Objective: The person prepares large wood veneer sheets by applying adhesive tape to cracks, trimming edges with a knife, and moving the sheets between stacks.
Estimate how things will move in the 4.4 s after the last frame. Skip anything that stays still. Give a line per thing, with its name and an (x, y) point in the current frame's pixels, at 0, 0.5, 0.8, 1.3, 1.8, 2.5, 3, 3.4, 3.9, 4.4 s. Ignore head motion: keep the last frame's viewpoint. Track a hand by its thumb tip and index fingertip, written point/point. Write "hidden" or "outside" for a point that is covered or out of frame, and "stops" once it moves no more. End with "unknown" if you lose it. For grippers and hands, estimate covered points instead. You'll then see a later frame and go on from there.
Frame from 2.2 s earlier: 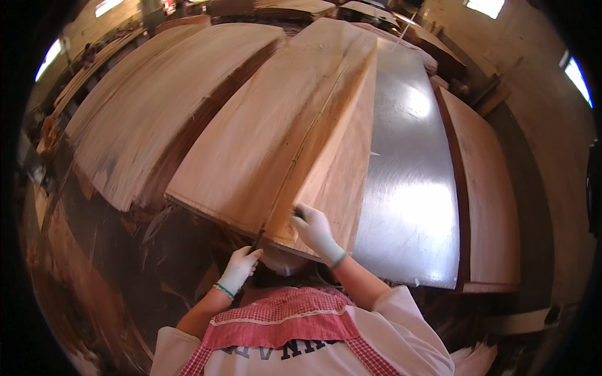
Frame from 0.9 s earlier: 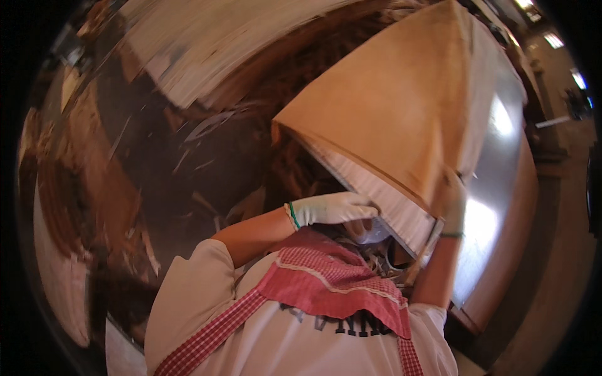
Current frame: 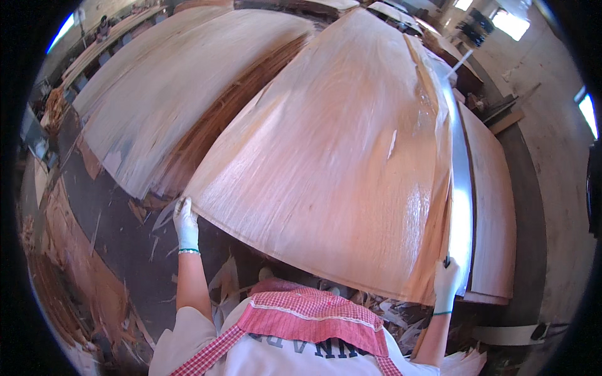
large wood veneer sheet: (334, 160) (369, 155) (374, 154) (387, 156) (397, 163) (403, 169) (423, 187) stops
long thin wooden stick: (450, 188) (456, 187) (452, 188) (454, 196) (467, 210) (466, 199) (365, 162) (308, 91) stops
small dark knife: (447, 262) (459, 238) (448, 256) (440, 289) (446, 328) (453, 301) (412, 261) (431, 330) outside outside
narrow pinkish veneer strip: hidden hidden hidden (459, 367) (459, 367) (459, 367) (459, 367) (459, 367) outside outside
left hand: (188, 199)/(187, 198) (261, 198)/(258, 198) (267, 222)/(265, 223) (254, 219)/(246, 217) (345, 239)/(334, 222) (347, 236)/(338, 217) (410, 213)/(409, 216) (336, 184)/(328, 171) (455, 290)/(456, 287) (459, 359)/(446, 356)
right hand: (440, 263)/(442, 267) (457, 241)/(458, 243) (447, 256)/(448, 260) (436, 290)/(443, 290) (445, 324)/(447, 327) (453, 298)/(453, 300) (413, 261)/(408, 260) (434, 329)/(431, 329) outside outside

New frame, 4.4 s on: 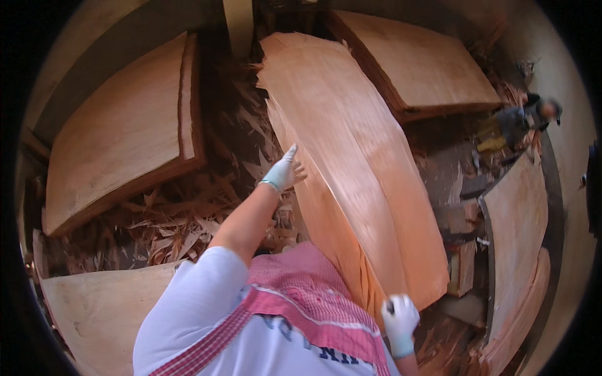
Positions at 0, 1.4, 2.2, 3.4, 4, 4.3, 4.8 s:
small dark knife: (389, 306) (191, 50) (71, 174) (47, 293) (68, 299) (69, 297) (73, 313)
narrow pinkish veneer strip: (348, 169) (122, 187) (80, 246) (77, 321) (99, 312) (91, 310) (169, 296)
left hand: (294, 146)/(295, 159) (58, 241)/(57, 241) (78, 343)/(82, 345) (109, 328)/(113, 327) (116, 285)/(121, 283) (83, 300)/(85, 306) (109, 311)/(111, 316)
right hand: (387, 303)/(392, 304) (192, 52)/(185, 49) (72, 172)/(70, 175) (49, 293)/(48, 297) (68, 298)/(68, 301) (68, 295)/(70, 300) (71, 309)/(74, 313)

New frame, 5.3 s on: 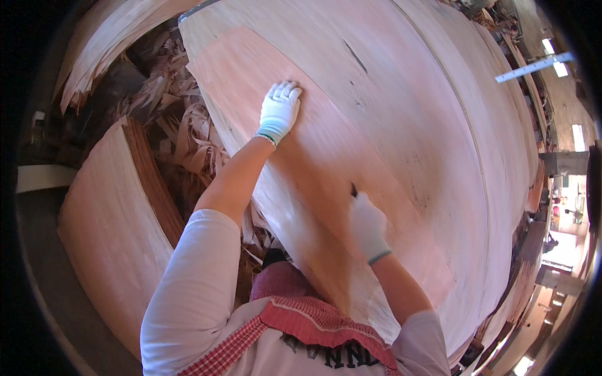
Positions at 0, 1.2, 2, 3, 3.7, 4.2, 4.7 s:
small dark knife: (354, 191) (378, 282) (418, 256) (407, 208) (428, 295) (457, 297) (456, 309)
left hand: (298, 98)/(301, 89) (394, 248)/(404, 238) (298, 105)/(292, 88) (399, 211)/(405, 197) (421, 300)/(429, 289) (422, 299)/(430, 290) (425, 301)/(432, 293)
right hand: (353, 206)/(358, 207) (383, 290)/(385, 289) (416, 259)/(418, 254) (412, 217)/(416, 216) (427, 301)/(428, 303) (453, 297)/(458, 295) (455, 308)/(457, 304)

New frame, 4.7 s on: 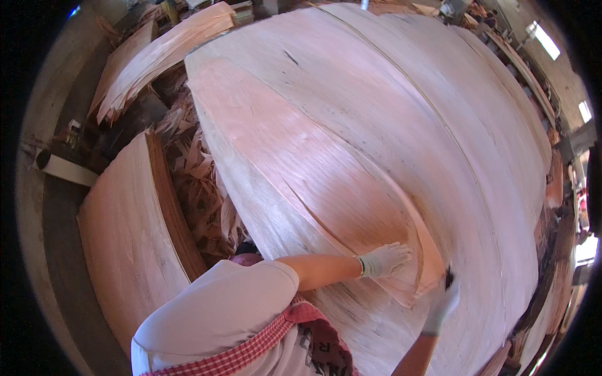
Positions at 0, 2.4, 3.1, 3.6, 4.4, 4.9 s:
small dark knife: (449, 278) hidden hidden (356, 76) (314, 86) (314, 85)
narrow pinkish veneer strip: (315, 174) (335, 129) (328, 90) (299, 65) (299, 54) (293, 52)
left hand: (399, 268)/(408, 258) (243, 27)/(243, 31) (301, 69)/(307, 71) (291, 91)/(292, 99) (288, 57)/(290, 56) (285, 63)/(288, 61)

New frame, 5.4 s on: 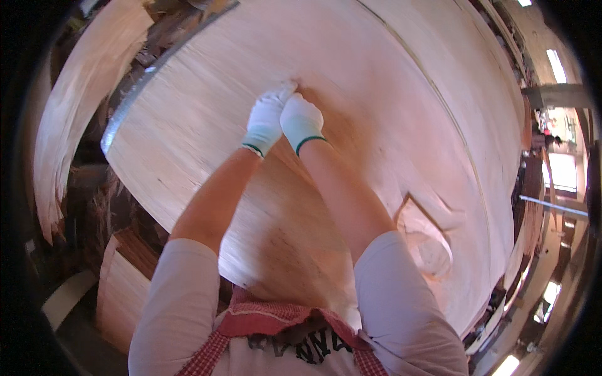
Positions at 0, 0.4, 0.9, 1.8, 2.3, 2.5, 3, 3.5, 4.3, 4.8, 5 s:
small dark knife: (400, 219) (412, 228) (291, 101) (404, 196) (422, 206) (451, 242) (482, 334) (501, 358) (463, 352) (437, 345) (426, 342)
narrow pinkish veneer strip: (343, 146) (335, 149) (335, 149) (335, 149) (381, 202) (411, 253) (427, 367) (465, 368) (362, 356) hidden hidden
left hand: (294, 102)/(297, 83) (295, 108)/(294, 89) (296, 111)/(293, 81) (304, 129)/(304, 117) (305, 130)/(304, 117) (306, 130)/(304, 119) (305, 112)/(301, 111) (392, 252)/(398, 230) (420, 295)/(420, 283) (578, 218)/(578, 182) (576, 219)/(571, 209)
right hand: (292, 108)/(297, 110) (406, 230)/(406, 224) (305, 108)/(308, 104) (399, 202)/(407, 203) (419, 211)/(423, 211) (447, 245)/(454, 242) (478, 323)/(492, 318) (497, 361)/(505, 358) (339, 350)/(342, 349) outside (448, 340)/(446, 333)

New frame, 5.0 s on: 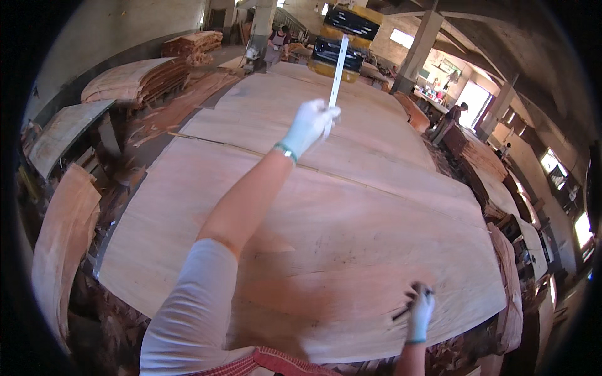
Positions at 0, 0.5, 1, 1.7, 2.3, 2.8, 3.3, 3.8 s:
small dark knife: (406, 305) (351, 167) (368, 197) (353, 173) (261, 325) (259, 336) (292, 340) (284, 340)
large oval veneer patch: (343, 290) (343, 290) (343, 290) (343, 290) (343, 290) (343, 290) (323, 296) (328, 296)
white adhesive tape strip: (336, 89) (330, 178) (305, 164) (307, 224) (220, 285) (246, 317) (269, 324) (261, 320)
left hand: (336, 112)/(334, 115) (294, 210)/(294, 206) (352, 84)/(356, 91) (328, 151)/(342, 151) (198, 254)/(201, 250) (234, 284)/(232, 282) (242, 295)/(243, 283) (233, 314)/(231, 308)
right hand: (423, 285)/(418, 284) (348, 120)/(341, 130) (364, 164)/(359, 164) (341, 161)/(341, 153) (243, 312)/(242, 317) (249, 327)/(249, 330) (281, 328)/(283, 332) (273, 326)/(272, 331)

